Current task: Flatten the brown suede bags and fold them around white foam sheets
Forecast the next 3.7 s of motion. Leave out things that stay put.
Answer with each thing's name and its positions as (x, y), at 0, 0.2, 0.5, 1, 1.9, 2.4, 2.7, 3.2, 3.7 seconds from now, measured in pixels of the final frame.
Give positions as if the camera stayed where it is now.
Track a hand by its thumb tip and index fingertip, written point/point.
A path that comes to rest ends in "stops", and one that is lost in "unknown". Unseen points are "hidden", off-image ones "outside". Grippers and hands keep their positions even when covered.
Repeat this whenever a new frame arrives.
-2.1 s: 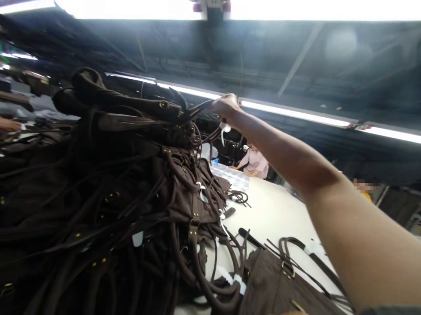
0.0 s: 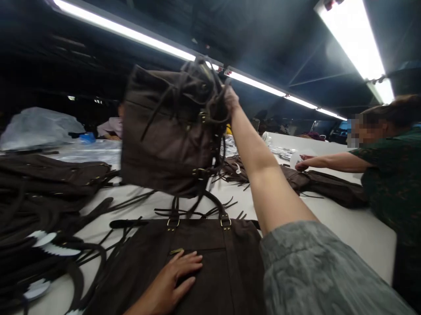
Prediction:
left hand: (197, 281)/(204, 267) (198, 279)/(204, 266) (198, 278)/(204, 265) (200, 279)/(206, 264) outside/(194, 273) outside/(190, 304) outside outside outside

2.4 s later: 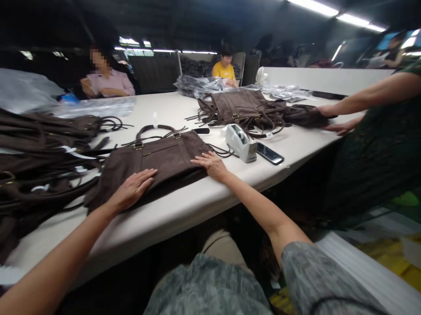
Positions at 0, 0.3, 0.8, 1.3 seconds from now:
left hand: (151, 181)/(156, 172) (145, 199)/(152, 184) (122, 208)/(123, 188) (120, 210)/(137, 189)
right hand: (206, 163)/(191, 161) (206, 171)/(188, 167) (209, 172)/(190, 170) (212, 173)/(192, 168)

